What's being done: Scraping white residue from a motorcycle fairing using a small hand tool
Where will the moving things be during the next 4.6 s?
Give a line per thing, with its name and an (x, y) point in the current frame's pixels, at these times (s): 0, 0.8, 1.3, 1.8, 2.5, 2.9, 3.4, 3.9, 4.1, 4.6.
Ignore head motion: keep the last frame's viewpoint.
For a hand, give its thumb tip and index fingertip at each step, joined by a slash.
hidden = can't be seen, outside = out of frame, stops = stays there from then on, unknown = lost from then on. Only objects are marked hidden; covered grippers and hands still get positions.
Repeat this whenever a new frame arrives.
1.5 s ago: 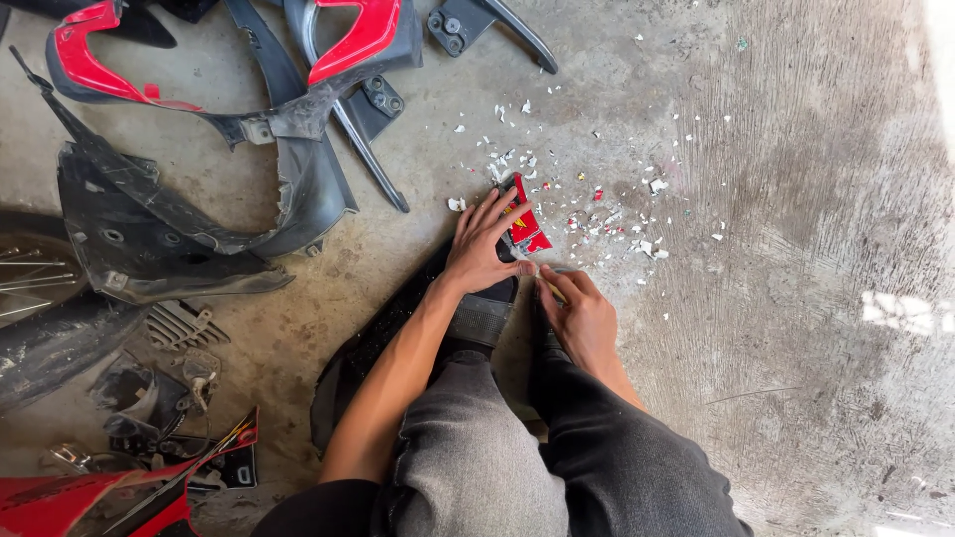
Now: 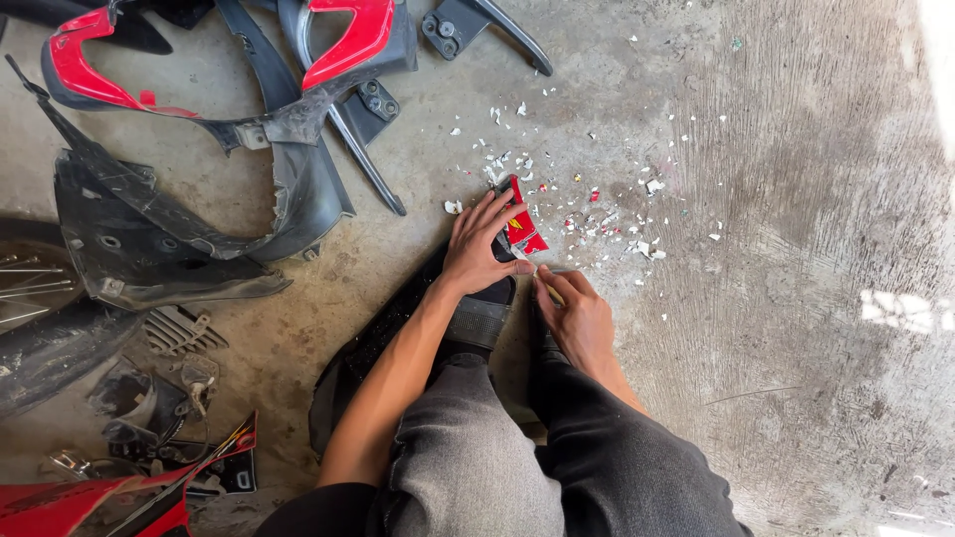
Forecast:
yellow-handled utility knife: (545, 285) (544, 284) (550, 279) (563, 270) (550, 286) (548, 283) (549, 283) (548, 277) (548, 281) (546, 273)
left hand: (540, 272)/(528, 204) (539, 273)/(529, 205) (543, 269)/(527, 205) (523, 232)/(527, 206) (536, 262)/(520, 199) (539, 272)/(521, 197) (542, 270)/(527, 203) (543, 267)/(527, 201) (543, 264)/(535, 204) (542, 267)/(537, 221)
right hand: (536, 285)/(536, 273) (535, 287)/(535, 275) (545, 280)/(547, 270) (560, 277)/(565, 267) (539, 289)/(541, 274) (539, 289)/(541, 277) (541, 289)/(543, 277) (539, 286)/(544, 279) (539, 288)/(545, 280) (550, 285)/(550, 283)

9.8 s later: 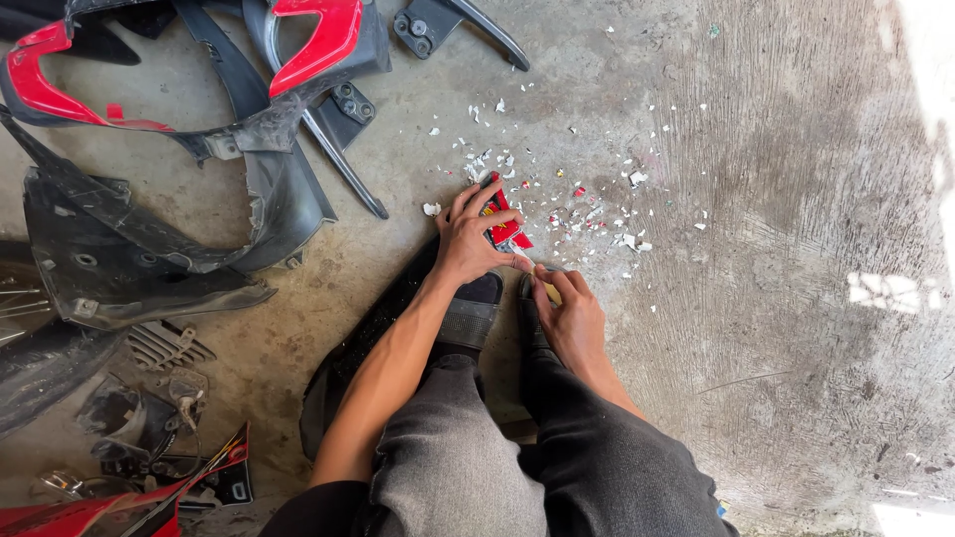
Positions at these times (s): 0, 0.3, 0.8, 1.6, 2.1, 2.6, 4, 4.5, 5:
yellow-handled utility knife: (542, 280) (566, 279) (532, 279) (537, 284) (538, 282) (532, 277) (540, 272) (562, 262) (540, 271)
left hand: (536, 272)/(521, 225) (533, 269)/(519, 213) (524, 271)/(524, 208) (530, 270)/(520, 221) (533, 268)/(519, 219) (526, 277)/(520, 210) (528, 276)/(518, 216) (526, 270)/(519, 211) (526, 267)/(516, 196)
right hand: (533, 284)/(536, 280) (558, 273)/(557, 268) (524, 286)/(526, 277) (528, 285)/(530, 279) (530, 284)/(533, 278) (524, 285)/(528, 275) (534, 277)/(536, 272) (555, 265)/(558, 255) (538, 276)/(535, 270)

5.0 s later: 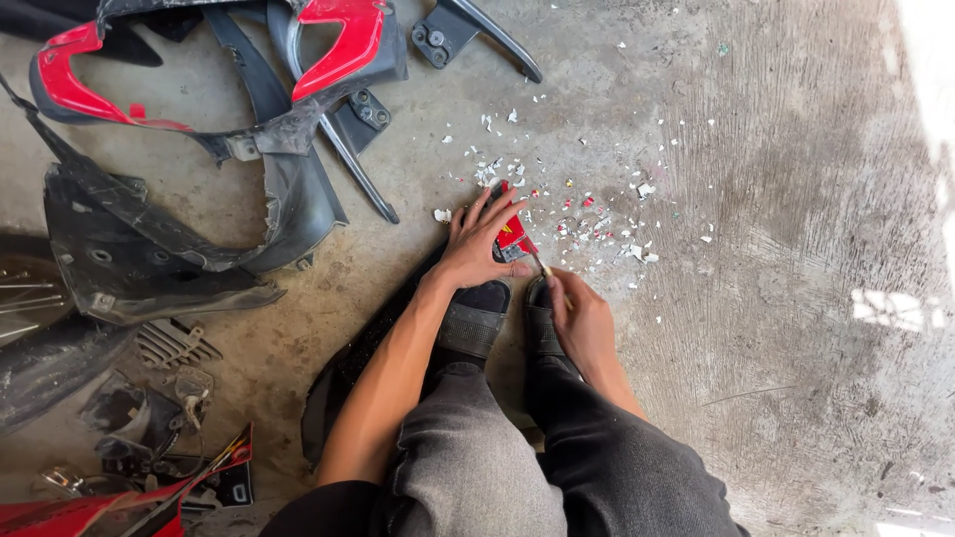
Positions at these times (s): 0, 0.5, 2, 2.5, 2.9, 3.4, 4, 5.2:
left hand: (536, 274)/(527, 204) (542, 280)/(523, 219) (542, 263)/(520, 224) (542, 263)/(523, 226) (542, 262)/(522, 226) (543, 263)/(522, 227) (549, 263)/(523, 226) (545, 261)/(518, 220)

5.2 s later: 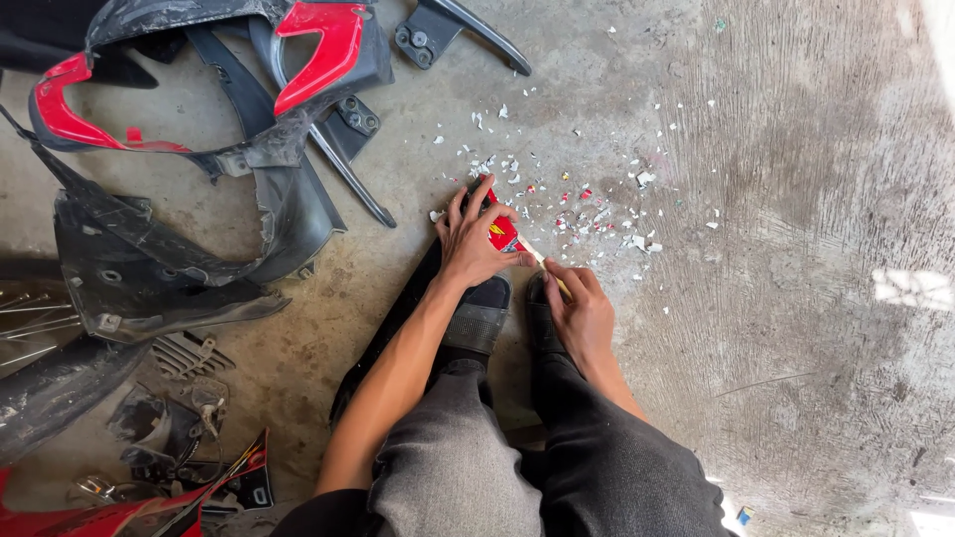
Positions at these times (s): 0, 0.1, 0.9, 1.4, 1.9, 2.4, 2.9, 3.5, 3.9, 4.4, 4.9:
yellow-handled utility knife: (548, 270) (545, 272) (546, 274) (550, 269) (548, 269) (549, 272) (568, 258) (558, 232) (553, 275) (538, 289) (540, 288)
left hand: (540, 261)/(512, 220) (541, 261)/(514, 221) (541, 257)/(511, 226) (545, 249)/(510, 227) (539, 255)/(515, 225) (541, 251)/(512, 228) (514, 221)/(515, 222) (519, 244)/(514, 200) (525, 282)/(516, 208) (527, 273)/(514, 214) (528, 274)/(514, 216)
right hand: (544, 277)/(544, 268) (541, 279)/(540, 268) (545, 278)/(541, 267) (547, 277)/(544, 266) (544, 276)/(543, 264) (547, 273)/(544, 264) (566, 265)/(563, 265) (524, 239)/(548, 242) (547, 279)/(549, 257) (533, 295)/(531, 277) (533, 293)/(528, 278)

